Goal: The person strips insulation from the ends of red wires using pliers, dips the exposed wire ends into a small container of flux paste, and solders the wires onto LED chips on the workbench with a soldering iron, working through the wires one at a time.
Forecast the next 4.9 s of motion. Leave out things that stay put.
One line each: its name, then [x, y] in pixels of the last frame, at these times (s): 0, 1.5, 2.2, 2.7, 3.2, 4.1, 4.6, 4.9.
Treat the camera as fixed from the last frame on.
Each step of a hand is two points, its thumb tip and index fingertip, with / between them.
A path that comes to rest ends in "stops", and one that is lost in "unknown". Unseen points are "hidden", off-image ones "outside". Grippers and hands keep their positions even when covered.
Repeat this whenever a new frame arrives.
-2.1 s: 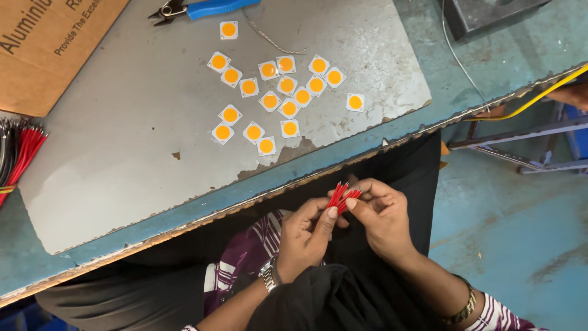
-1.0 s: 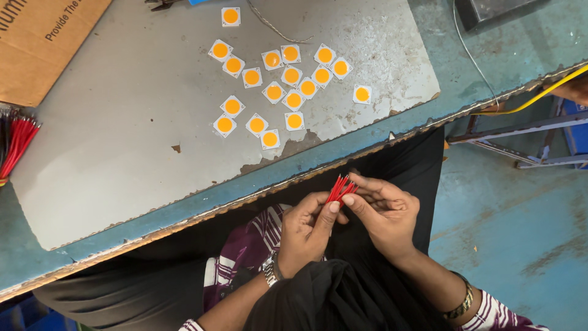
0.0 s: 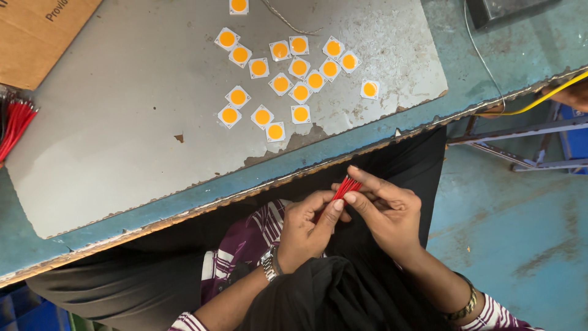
small bunch of red wires: [344, 191] [368, 210] [365, 202] [357, 196] [355, 197] [367, 206] [335, 198] [338, 202]
left hand: [342, 202]/[348, 196] [375, 220]/[375, 204] [364, 214]/[366, 200] [358, 205]/[359, 189] [357, 206]/[358, 192] [366, 217]/[372, 209] [334, 210]/[339, 208] [336, 211]/[343, 213]
right hand: [350, 195]/[352, 166] [384, 198]/[387, 180] [386, 204]/[406, 173] [375, 201]/[388, 168] [370, 202]/[380, 169] [374, 209]/[378, 173] [342, 199]/[335, 179] [345, 203]/[347, 174]

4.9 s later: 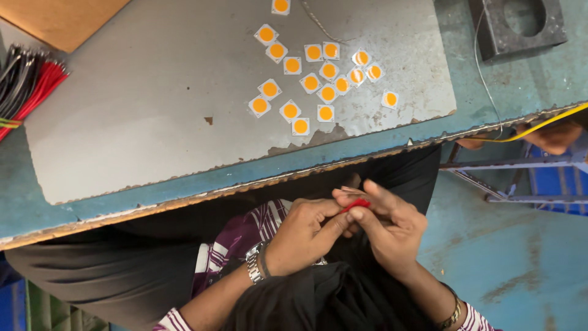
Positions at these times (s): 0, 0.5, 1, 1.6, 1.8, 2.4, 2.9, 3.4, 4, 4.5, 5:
small bunch of red wires: [352, 207] [366, 220] [359, 200] [353, 187] [354, 186] [354, 189] [358, 187] [347, 182] [323, 156] [313, 162] [308, 167]
left hand: [351, 215]/[355, 218] [369, 230]/[371, 223] [367, 205]/[366, 195] [365, 193]/[364, 180] [362, 192]/[364, 179] [368, 195]/[369, 183] [368, 195]/[370, 198] [349, 193]/[343, 191] [322, 164]/[324, 179] [310, 171]/[313, 185] [306, 177]/[312, 187]
right hand: [357, 208]/[363, 182] [379, 217]/[381, 202] [375, 197]/[379, 179] [370, 184]/[375, 164] [371, 183]/[374, 164] [368, 186]/[371, 169] [372, 182]/[374, 167] [362, 173]/[356, 139] [334, 158]/[320, 157] [321, 164]/[312, 168] [320, 170]/[315, 164]

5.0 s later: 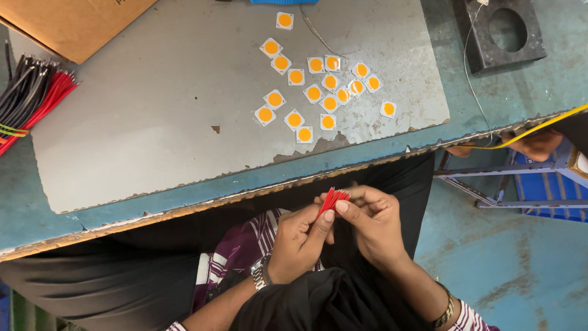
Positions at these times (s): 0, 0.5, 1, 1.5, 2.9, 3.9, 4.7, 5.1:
small bunch of red wires: [330, 202] [334, 209] [335, 206] [333, 203] [342, 214] [270, 223] [333, 240] [335, 246]
small blue flux paste container: hidden hidden hidden hidden hidden [384, 4] [371, 211] [359, 215]
left hand: [331, 214]/[335, 222] [334, 217]/[343, 223] [337, 215]/[345, 218] [333, 213]/[342, 216] [347, 222]/[347, 219] [268, 229]/[273, 237] [333, 240]/[312, 255] [334, 245]/[318, 260]
right hand: [341, 204]/[335, 198] [350, 208]/[346, 205] [355, 201]/[351, 201] [348, 209]/[349, 179] [351, 208]/[346, 194] [367, 37]/outside [357, 222]/[427, 224] [346, 223]/[411, 232]

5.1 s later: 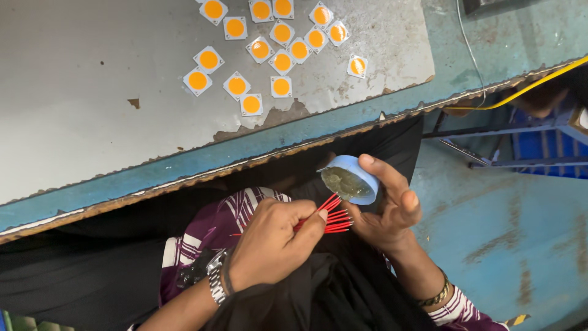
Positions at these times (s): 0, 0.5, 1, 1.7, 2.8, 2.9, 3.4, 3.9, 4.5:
small bunch of red wires: [322, 217] [320, 212] [322, 213] [324, 218] [325, 222] [325, 222] [324, 222] [319, 221] [301, 221]
small blue flux paste container: [350, 180] [337, 185] [335, 188] [335, 195] [336, 188] [336, 189] [335, 190] [338, 182] [337, 181]
left hand: [321, 216]/[302, 233] [316, 212]/[303, 230] [320, 214]/[308, 230] [323, 217]/[307, 236] [320, 218]/[316, 240] [320, 218]/[318, 240] [319, 217]/[317, 239] [315, 220]/[299, 238] [309, 214]/[302, 215]
right hand: [336, 189]/[413, 198] [322, 196]/[402, 210] [322, 197]/[403, 215] [328, 202]/[407, 220] [335, 191]/[406, 211] [330, 196]/[406, 213] [331, 195]/[401, 211] [336, 183]/[409, 200] [332, 184]/[407, 195]

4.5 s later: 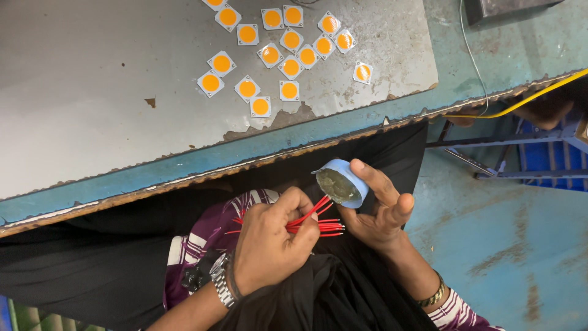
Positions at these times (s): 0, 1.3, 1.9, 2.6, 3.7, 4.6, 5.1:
small bunch of red wires: [305, 222] [307, 210] [311, 209] [311, 209] [315, 212] [307, 209] [297, 208]
small blue flux paste container: [342, 183] [334, 189] [337, 194] [338, 189] [338, 194] [345, 183] [336, 182]
left hand: [313, 216]/[306, 217] [316, 209]/[309, 217] [320, 209]/[311, 214] [319, 208]/[306, 212] [322, 215]/[309, 220] [313, 212]/[303, 216] [301, 210]/[298, 213]
right hand: [337, 187]/[413, 197] [326, 201]/[408, 203] [328, 204]/[414, 210] [330, 202]/[416, 201] [331, 207]/[419, 212] [344, 193]/[425, 195] [333, 192]/[412, 192]

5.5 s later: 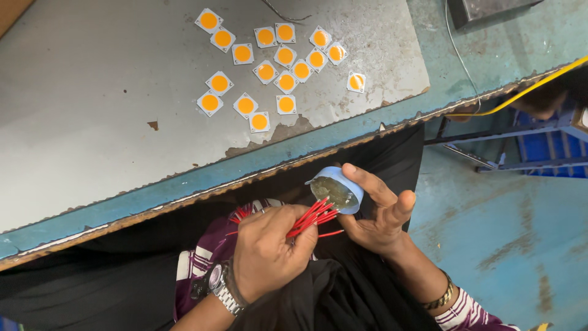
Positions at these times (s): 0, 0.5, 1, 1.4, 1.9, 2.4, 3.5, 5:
small bunch of red wires: [305, 221] [304, 214] [298, 210] [299, 205] [299, 208] [301, 214] [320, 218] [316, 217]
small blue flux paste container: [337, 190] [335, 187] [334, 186] [323, 192] [321, 194] [335, 190] [345, 202] [347, 190]
left hand: [313, 223]/[307, 215] [309, 216]/[306, 214] [305, 213]/[304, 214] [305, 210]/[304, 208] [309, 211]/[308, 207] [310, 216]/[303, 222] [330, 220]/[317, 226] [326, 220]/[318, 222]
right hand: [334, 200]/[413, 195] [333, 198]/[412, 192] [331, 201]/[371, 177] [324, 212]/[328, 179] [321, 213]/[328, 180] [334, 205]/[400, 184] [345, 211]/[429, 218] [348, 205]/[436, 176]

